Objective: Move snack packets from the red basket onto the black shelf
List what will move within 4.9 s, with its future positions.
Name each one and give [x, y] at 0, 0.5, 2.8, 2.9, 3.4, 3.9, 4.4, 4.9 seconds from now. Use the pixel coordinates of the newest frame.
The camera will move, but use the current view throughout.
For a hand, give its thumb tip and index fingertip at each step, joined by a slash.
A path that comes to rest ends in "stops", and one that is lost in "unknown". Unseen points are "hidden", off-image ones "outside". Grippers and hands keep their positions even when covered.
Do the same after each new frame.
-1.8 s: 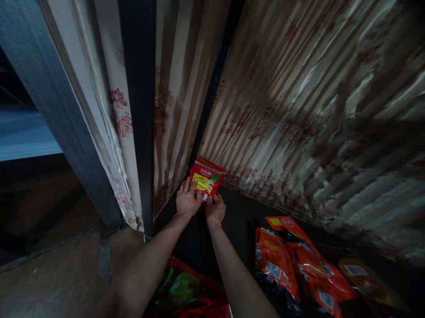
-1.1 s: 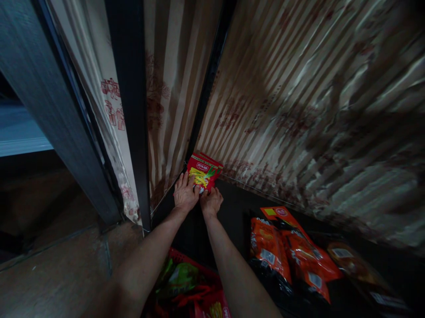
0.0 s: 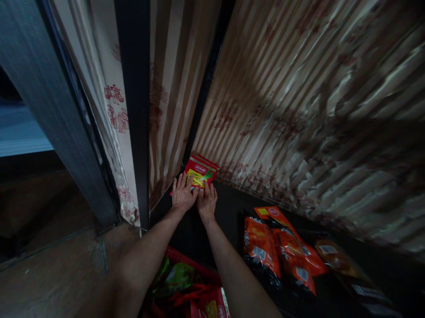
red snack packet with yellow sticks: [211, 307] [211, 307] outside outside outside outside outside outside
left hand: [196, 189]/[192, 176] [190, 197]/[193, 189] outside/[203, 317] outside outside outside outside outside
right hand: [202, 190]/[204, 182] [206, 215]/[203, 204] outside unknown

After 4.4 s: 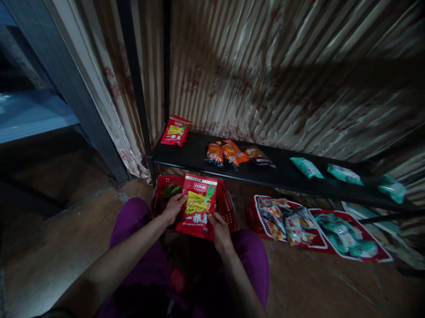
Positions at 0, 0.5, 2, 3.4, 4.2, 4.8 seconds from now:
red snack packet with yellow sticks: [197, 207] [201, 212] [203, 187] [202, 182] [189, 183] [196, 206]
left hand: [189, 195]/[189, 196] [190, 194]/[191, 200] [192, 196]/[190, 199] [185, 191]/[184, 192] [191, 189]/[191, 187] [190, 203]/[192, 203]
right hand: [208, 214]/[209, 213] [219, 197]/[217, 197] [215, 205]/[218, 204] [213, 209]/[217, 204] [192, 222]/[187, 207] [215, 194]/[215, 191]

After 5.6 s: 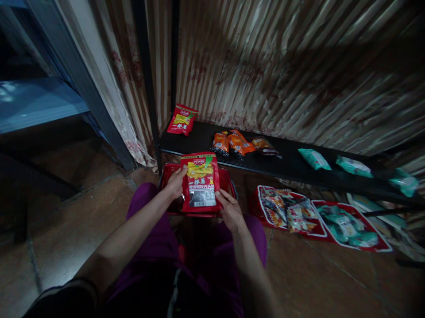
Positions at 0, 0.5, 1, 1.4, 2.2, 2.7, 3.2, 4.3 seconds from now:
red snack packet with yellow sticks: [200, 182] [200, 180] [202, 178] [202, 173] [209, 178] [206, 172] [196, 151] [193, 134]
left hand: [188, 164]/[190, 167] [188, 163]/[191, 164] [194, 177]/[195, 177] [197, 175]/[200, 175] [196, 187]/[194, 180] [193, 181]/[190, 177] [183, 160]/[182, 158] [179, 139]/[180, 141]
right hand: [216, 192]/[215, 188] [218, 193]/[214, 190] [217, 191]/[217, 185] [210, 192]/[211, 178] [213, 189]/[212, 187] [211, 181]/[210, 181] [200, 161]/[200, 159] [198, 140]/[199, 141]

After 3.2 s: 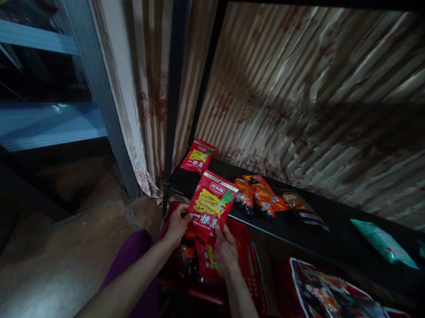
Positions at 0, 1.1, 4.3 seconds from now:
red snack packet with yellow sticks: [211, 206] [210, 180] [197, 168]
left hand: [193, 215]/[192, 211] [191, 183]/[192, 185] [193, 175]/[196, 166]
right hand: [216, 224]/[215, 217] [215, 190]/[215, 189] [209, 150]/[209, 151]

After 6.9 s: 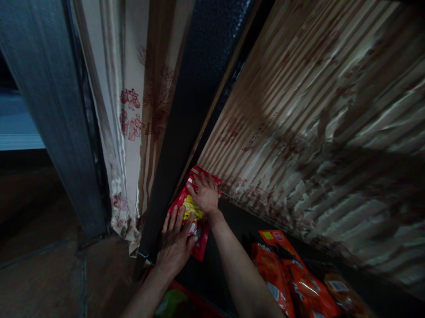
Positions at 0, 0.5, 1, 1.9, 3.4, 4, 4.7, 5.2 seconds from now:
left hand: [189, 235]/[194, 214] [190, 235]/[194, 215] [192, 237]/[193, 217] outside/[189, 299] outside outside outside outside
right hand: [191, 185]/[195, 176] [192, 182]/[193, 177] [198, 189]/[198, 181] outside outside unknown

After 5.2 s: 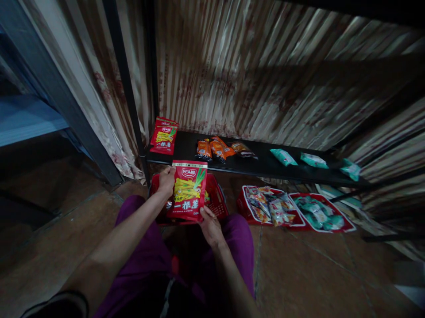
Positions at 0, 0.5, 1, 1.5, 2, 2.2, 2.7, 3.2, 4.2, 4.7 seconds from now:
red snack packet with yellow sticks: [188, 191] [195, 200] [200, 192] [199, 192] [198, 190] [197, 183] [194, 176] [194, 175] [199, 177] [199, 174]
left hand: [176, 165]/[177, 171] [188, 172]/[187, 177] [188, 184]/[187, 185] [184, 187]/[183, 191] [182, 184]/[183, 187] [181, 179]/[182, 183] [178, 174]/[179, 178] [179, 172]/[180, 176] [185, 190]/[184, 187] [186, 189]/[186, 177]
right hand: [201, 209]/[201, 206] [213, 186]/[213, 185] [218, 181]/[217, 182] [216, 179]/[215, 180] [216, 176]/[217, 178] [214, 182]/[214, 183] [206, 201]/[209, 198] [207, 200]/[210, 198] stops

